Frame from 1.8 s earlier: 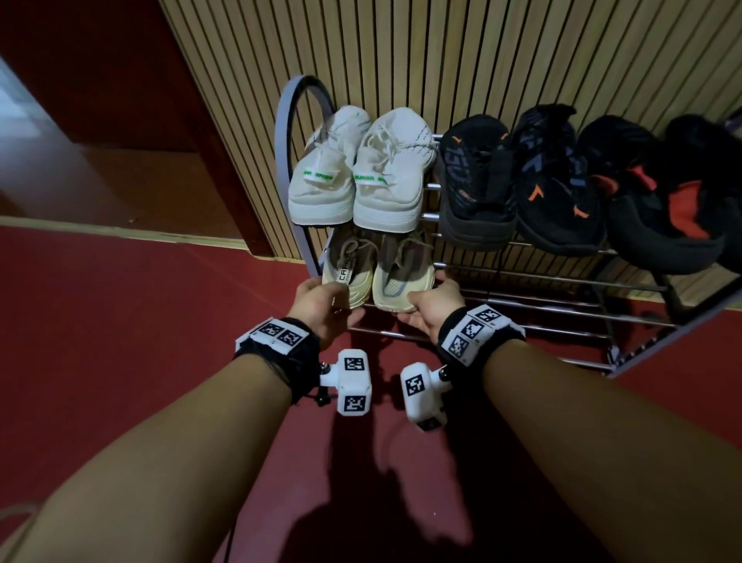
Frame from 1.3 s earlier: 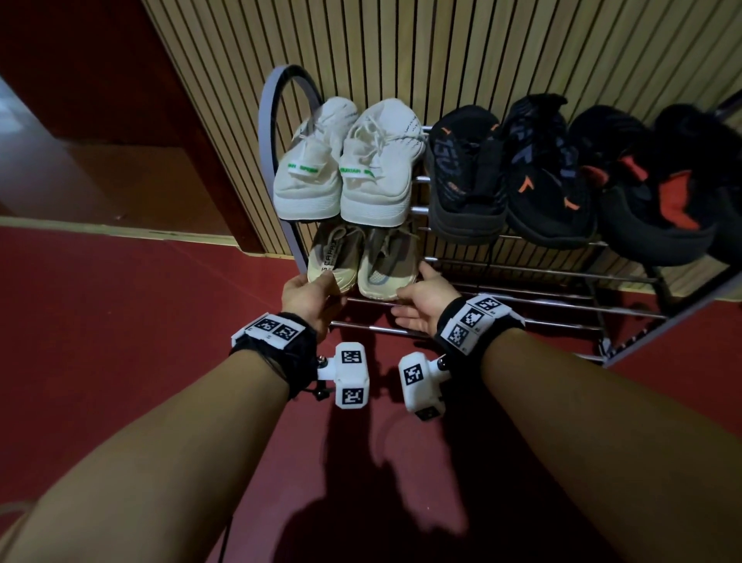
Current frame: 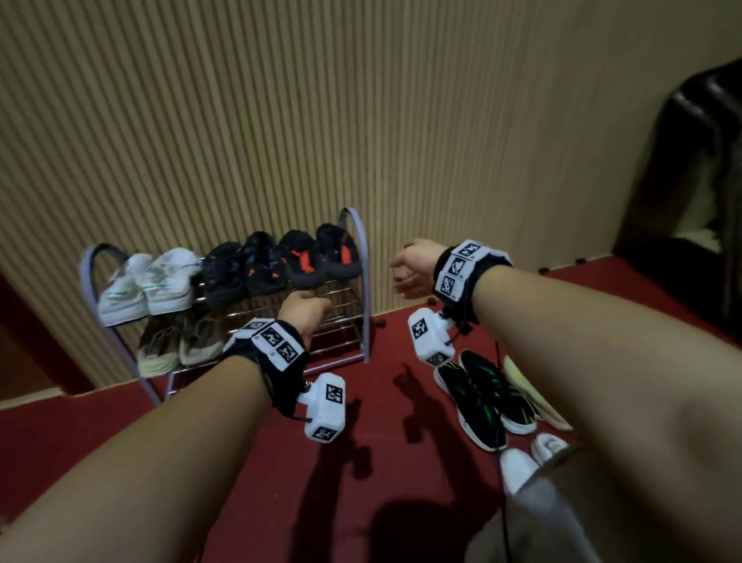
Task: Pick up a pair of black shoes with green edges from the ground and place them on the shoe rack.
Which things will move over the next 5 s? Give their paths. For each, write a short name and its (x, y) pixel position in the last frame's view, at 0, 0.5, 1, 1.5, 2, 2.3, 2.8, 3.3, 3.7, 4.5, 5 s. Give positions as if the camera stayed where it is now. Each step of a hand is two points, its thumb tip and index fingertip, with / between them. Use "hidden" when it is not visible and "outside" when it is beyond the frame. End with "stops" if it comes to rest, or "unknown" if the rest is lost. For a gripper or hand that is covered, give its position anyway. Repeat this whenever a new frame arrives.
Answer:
black shoe with green accents: (471, 407) (471, 407) (471, 407) (471, 407) (458, 391) (445, 385) (392, 378) (307, 371) (261, 357) (252, 339) (254, 338)
black shoe with green accents: (500, 391) (500, 391) (500, 391) (500, 391) (493, 383) (487, 380) (434, 371) (355, 355) (306, 339) (299, 323) (291, 325)
left hand: (330, 305)/(319, 300) (419, 357)/(412, 352) (473, 402)/(477, 394) (484, 423)/(487, 417) (465, 413)/(458, 402) (435, 399)/(436, 387) (394, 377)/(383, 379) (309, 375)/(296, 372) (240, 359)/(238, 357) (237, 362)/(232, 349) (244, 347)/(241, 348)
right hand: (391, 263)/(396, 258) (485, 334)/(485, 339) (524, 395)/(529, 395) (526, 407)/(529, 409) (514, 405)/(513, 407) (489, 404)/(490, 407) (444, 380)/(453, 377) (367, 351)/(369, 363) (320, 347)/(320, 360) (311, 337)/(306, 330) (299, 337)/(296, 333)

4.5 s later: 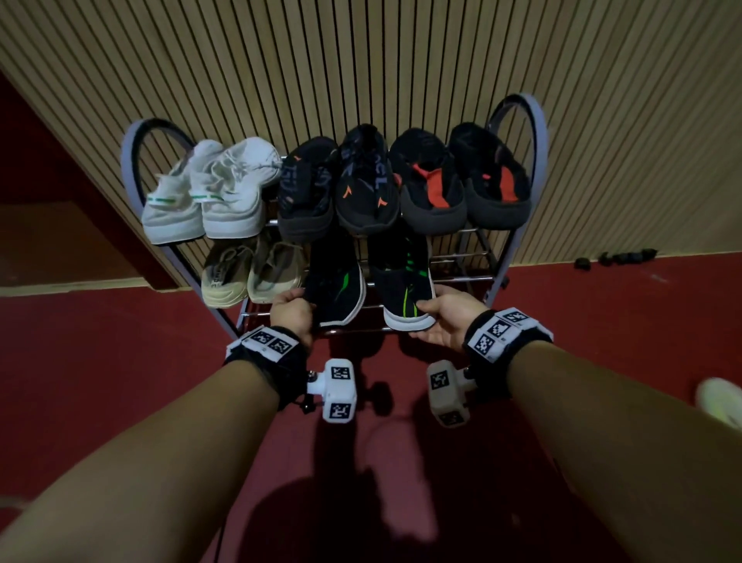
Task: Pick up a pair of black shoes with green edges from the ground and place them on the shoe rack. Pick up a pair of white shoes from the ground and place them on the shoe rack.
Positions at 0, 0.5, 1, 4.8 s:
left hand: (312, 314)/(309, 293) (324, 294)/(320, 290) (332, 314)/(335, 304) (648, 511)/(636, 506)
right hand: (418, 306)/(411, 293) (398, 299)/(395, 291) (404, 309)/(400, 304) unknown

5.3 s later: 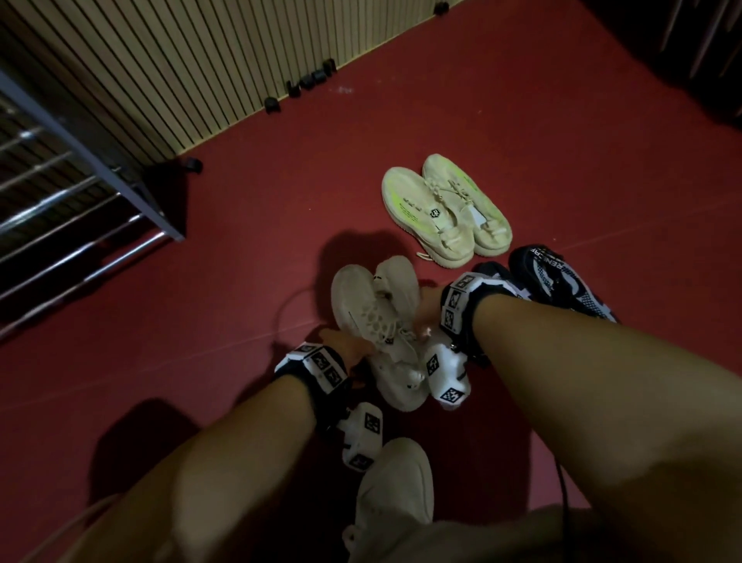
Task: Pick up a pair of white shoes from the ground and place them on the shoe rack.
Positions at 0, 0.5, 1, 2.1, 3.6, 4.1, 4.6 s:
white shoe with tongue label: (377, 334) (275, 327) outside outside outside outside outside
white shoe: (379, 318) (315, 308) outside (33, 188) (32, 179) (13, 179) (20, 172)
left hand: (381, 351)/(357, 346) (268, 339)/(247, 335) outside outside outside outside outside

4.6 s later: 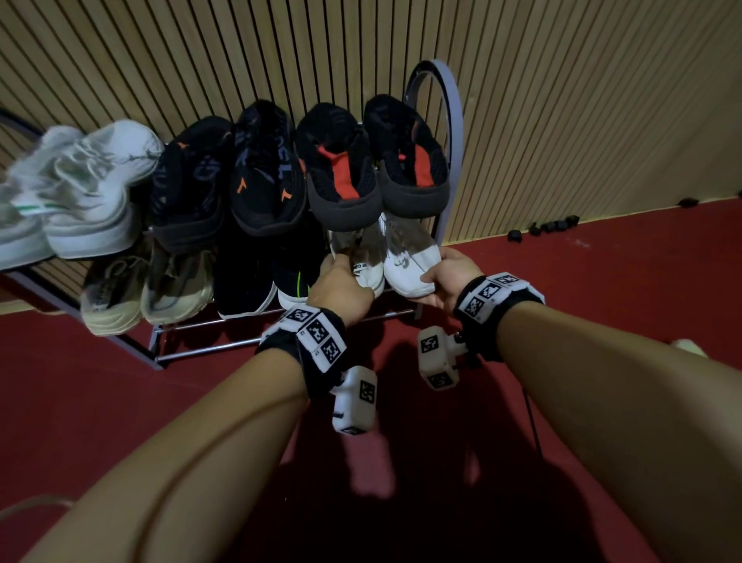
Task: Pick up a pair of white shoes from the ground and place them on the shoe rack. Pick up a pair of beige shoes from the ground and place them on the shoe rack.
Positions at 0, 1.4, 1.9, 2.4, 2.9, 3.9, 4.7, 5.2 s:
beige shoe with lime accents: hidden (650, 374) (650, 374) (650, 374) (650, 374) (650, 374) (639, 389) (614, 383)
beige shoe with lime accents: hidden (697, 379) (697, 379) (697, 379) (697, 379) (664, 396) (658, 399) (633, 385)
left hand: (366, 292)/(349, 269) (366, 302)/(351, 260) (368, 304)/(352, 256) (459, 334)/(440, 266) (733, 390)/(684, 301) outside/(716, 451) (715, 431)/(688, 417) (680, 415)/(670, 424)
right hand: (426, 286)/(417, 254) (411, 273)/(413, 272) (405, 277)/(409, 284) (509, 291)/(518, 298) outside outside outside outside

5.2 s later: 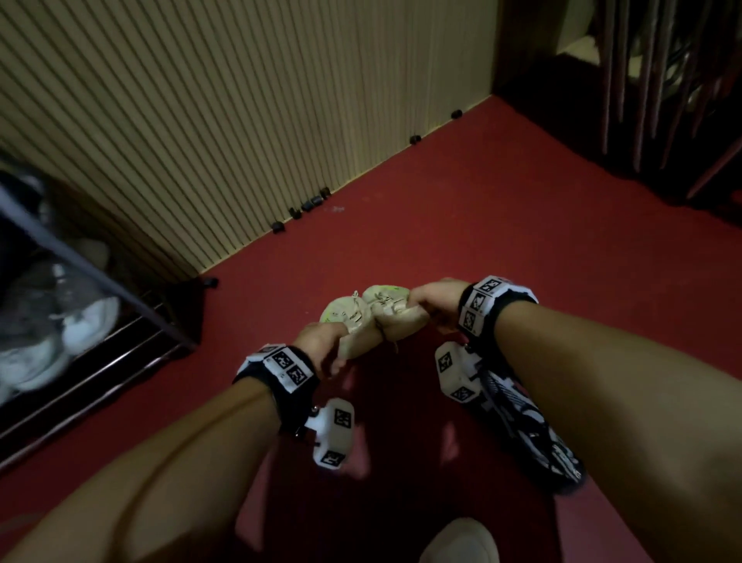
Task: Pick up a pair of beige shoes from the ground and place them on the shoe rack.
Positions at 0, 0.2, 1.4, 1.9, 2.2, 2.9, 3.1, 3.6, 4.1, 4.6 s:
beige shoe with lime accents: (351, 324) (297, 327) outside outside outside outside outside outside outside outside
beige shoe with lime accents: (395, 311) (350, 307) (82, 431) (43, 455) (34, 451) (20, 460) (24, 465) (5, 469) outside outside
left hand: (347, 337)/(346, 347) (272, 327)/(271, 353) outside outside outside outside outside outside outside outside
right hand: (410, 310)/(415, 311) (344, 305)/(355, 318) (51, 458)/(31, 466) outside/(4, 493) outside outside/(1, 460) outside/(12, 459) outside outside outside

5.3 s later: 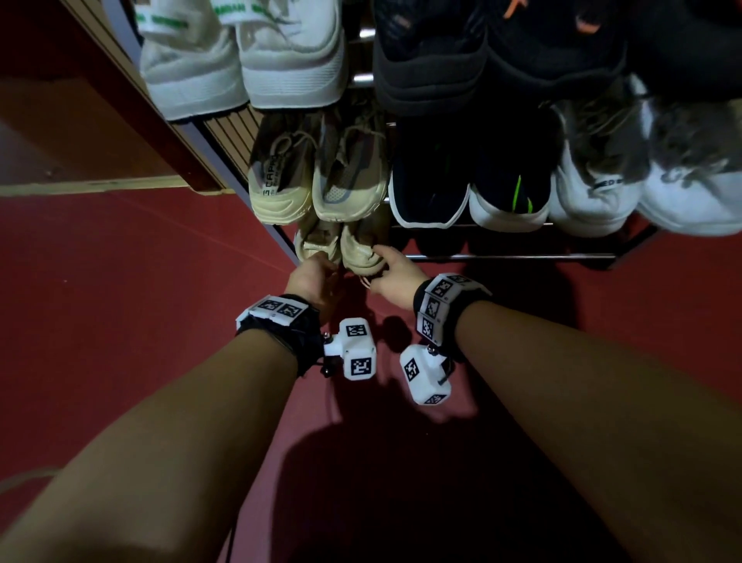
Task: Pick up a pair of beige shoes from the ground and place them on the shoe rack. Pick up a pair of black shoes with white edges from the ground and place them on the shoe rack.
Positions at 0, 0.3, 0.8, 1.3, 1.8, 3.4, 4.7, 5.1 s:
black shoe with white pattern and lettered tongue: hidden hidden hidden hidden outside outside (432, 290) (428, 268)
black shoe with white pattern: hidden hidden hidden outside outside outside (502, 295) hidden
left hand: (338, 272)/(342, 263) (358, 279)/(360, 280) (608, 330)/(581, 293) outside outside outside (416, 295)/(407, 262) (414, 266)/(404, 254)
right hand: (366, 288)/(368, 252) (412, 291)/(414, 255) (674, 361)/(658, 314) outside outside outside (513, 301)/(515, 295) unknown

